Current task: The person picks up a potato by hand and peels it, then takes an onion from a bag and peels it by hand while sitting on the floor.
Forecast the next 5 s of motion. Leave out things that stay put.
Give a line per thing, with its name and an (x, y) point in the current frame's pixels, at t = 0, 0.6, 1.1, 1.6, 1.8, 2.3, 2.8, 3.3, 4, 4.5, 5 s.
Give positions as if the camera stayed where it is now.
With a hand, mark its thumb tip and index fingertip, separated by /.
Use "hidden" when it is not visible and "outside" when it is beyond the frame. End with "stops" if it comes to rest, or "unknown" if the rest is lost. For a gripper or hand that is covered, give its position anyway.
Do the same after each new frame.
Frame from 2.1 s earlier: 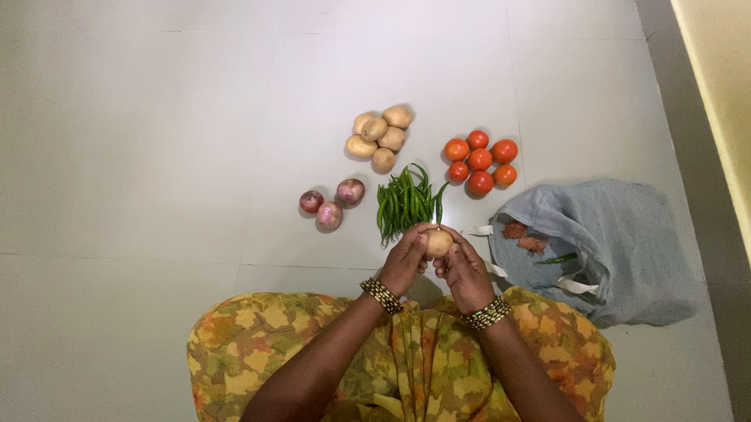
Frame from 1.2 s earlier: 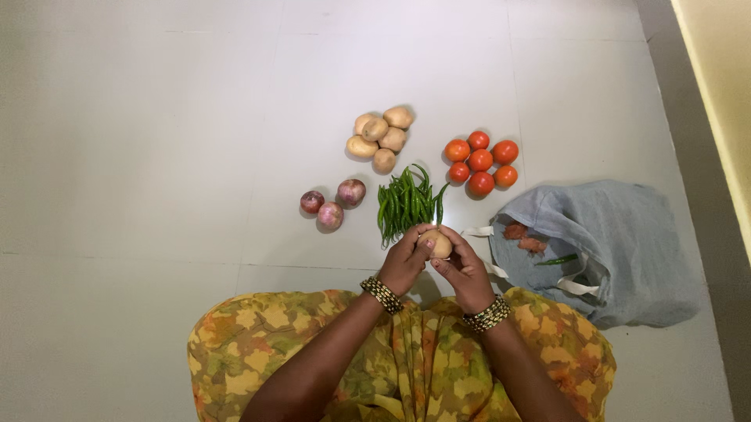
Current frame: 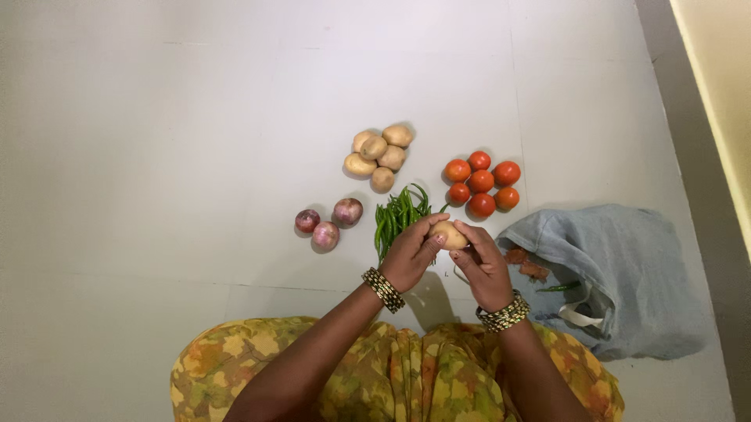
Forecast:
left hand: (443, 237)/(446, 218) (447, 259)/(453, 226) (429, 229)/(444, 227) (441, 244)/(447, 225) (453, 263)/(456, 225) (438, 241)/(441, 226) (439, 242)/(445, 224) (449, 259)/(454, 226) (435, 235)/(443, 223) (446, 255)/(450, 226) (443, 249)/(440, 230)
right hand: (453, 254)/(457, 224) (475, 236)/(450, 227) (449, 255)/(450, 225) (469, 239)/(452, 230) (480, 234)/(453, 238) (441, 254)/(445, 230) (455, 245)/(447, 226) (478, 234)/(453, 228) (436, 259)/(444, 223) (462, 240)/(447, 229) (458, 242)/(442, 234)

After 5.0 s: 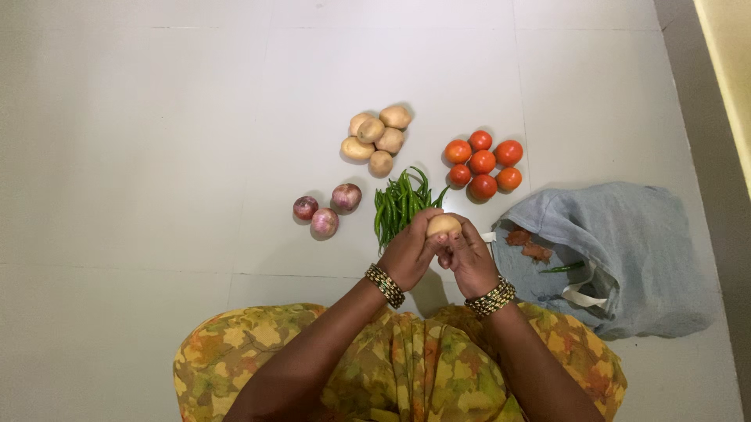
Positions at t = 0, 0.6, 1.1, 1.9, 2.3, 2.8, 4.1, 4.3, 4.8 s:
left hand: (442, 234)/(439, 215) (428, 219)/(431, 213) (445, 234)/(445, 217) (435, 224)/(437, 215) (443, 235)/(441, 216) (440, 231)/(440, 212) (442, 239)/(440, 215) (438, 233)/(437, 213) (428, 220)/(432, 213)
right hand: (457, 228)/(441, 220) (438, 242)/(440, 214) (484, 216)/(452, 219) (433, 243)/(439, 211) (471, 220)/(446, 220) (455, 228)/(439, 222) (468, 222)/(443, 220) (451, 230)/(441, 217) (435, 242)/(439, 212)

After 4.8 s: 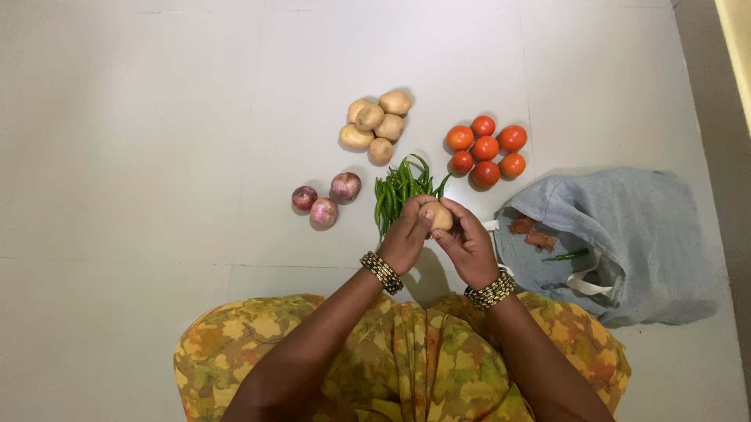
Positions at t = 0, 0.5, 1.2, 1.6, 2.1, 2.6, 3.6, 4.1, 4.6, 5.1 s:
light brown potato: (437, 217) (448, 223) (439, 222) (440, 220) (447, 222) (440, 220) (442, 222) (454, 227) (443, 218) (441, 217)
left hand: (429, 210)/(433, 203) (450, 237)/(445, 206) (428, 208)/(433, 212) (435, 215)/(433, 207) (452, 232)/(443, 207) (425, 205)/(434, 207) (431, 210)/(438, 209) (462, 251)/(452, 209) (437, 215)/(438, 202) (437, 215)/(439, 203)
right hand: (437, 233)/(441, 202) (472, 210)/(446, 216) (438, 230)/(441, 206) (449, 224)/(440, 205) (467, 210)/(442, 217) (444, 223)/(437, 204) (446, 225)/(435, 211) (483, 207)/(451, 216) (452, 221)/(446, 205) (455, 217)/(440, 208)

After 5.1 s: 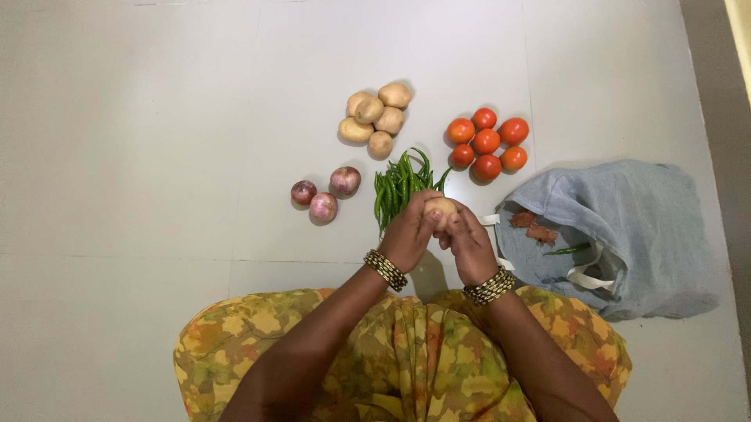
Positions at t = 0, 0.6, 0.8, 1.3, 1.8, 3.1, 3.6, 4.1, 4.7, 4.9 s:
light brown potato: (440, 213) (443, 218) (441, 215) (443, 212) (459, 226) (441, 210) (446, 214) (436, 211) (439, 212) (447, 216)
left hand: (436, 211)/(438, 199) (451, 227)/(448, 206) (440, 215)/(434, 201) (441, 215)/(439, 196) (461, 242)/(460, 209) (439, 211)/(436, 194) (446, 223)/(442, 197) (438, 209)/(430, 197) (442, 219)/(438, 195) (450, 231)/(444, 198)
right hand: (454, 214)/(439, 205) (462, 206)/(439, 208) (452, 214)/(441, 201) (452, 218)/(446, 195) (486, 201)/(457, 208) (448, 219)/(440, 203) (467, 205)/(446, 213) (443, 224)/(439, 196) (459, 210)/(438, 197) (471, 205)/(444, 205)

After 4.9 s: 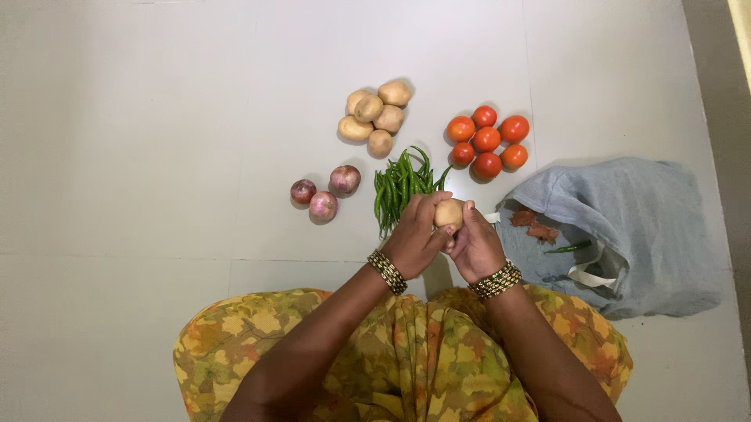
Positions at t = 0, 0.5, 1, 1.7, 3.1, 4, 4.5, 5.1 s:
left hand: (452, 229)/(445, 195) (437, 206)/(433, 195) (437, 205)/(435, 192) (454, 226)/(451, 200) (430, 199)/(435, 194) (442, 211)/(441, 191) (437, 204)/(441, 194) (453, 227)/(451, 196)
right hand: (473, 202)/(445, 202) (441, 223)/(442, 195) (443, 222)/(444, 193) (478, 200)/(442, 202) (435, 228)/(444, 194) (455, 211)/(443, 204) (441, 221)/(442, 193) (471, 204)/(450, 197)

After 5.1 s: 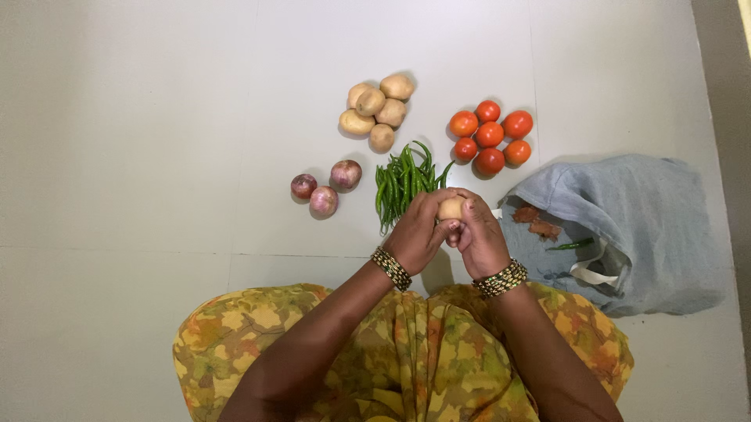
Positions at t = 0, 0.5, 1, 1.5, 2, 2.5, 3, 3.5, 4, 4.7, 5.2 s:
left hand: (454, 224)/(453, 193) (436, 200)/(437, 186) (452, 215)/(447, 188) (458, 224)/(455, 190) (427, 192)/(435, 194) (446, 212)/(439, 195) (449, 215)/(446, 195) (431, 199)/(436, 193) (459, 231)/(455, 195) (434, 200)/(439, 189) (454, 219)/(450, 188)
right hand: (473, 201)/(452, 194) (442, 221)/(447, 186) (463, 204)/(452, 188) (486, 196)/(454, 196) (430, 227)/(439, 192) (473, 197)/(445, 202) (463, 204)/(446, 200) (441, 220)/(442, 192) (485, 194)/(454, 204) (439, 221)/(445, 188) (470, 198)/(450, 202)

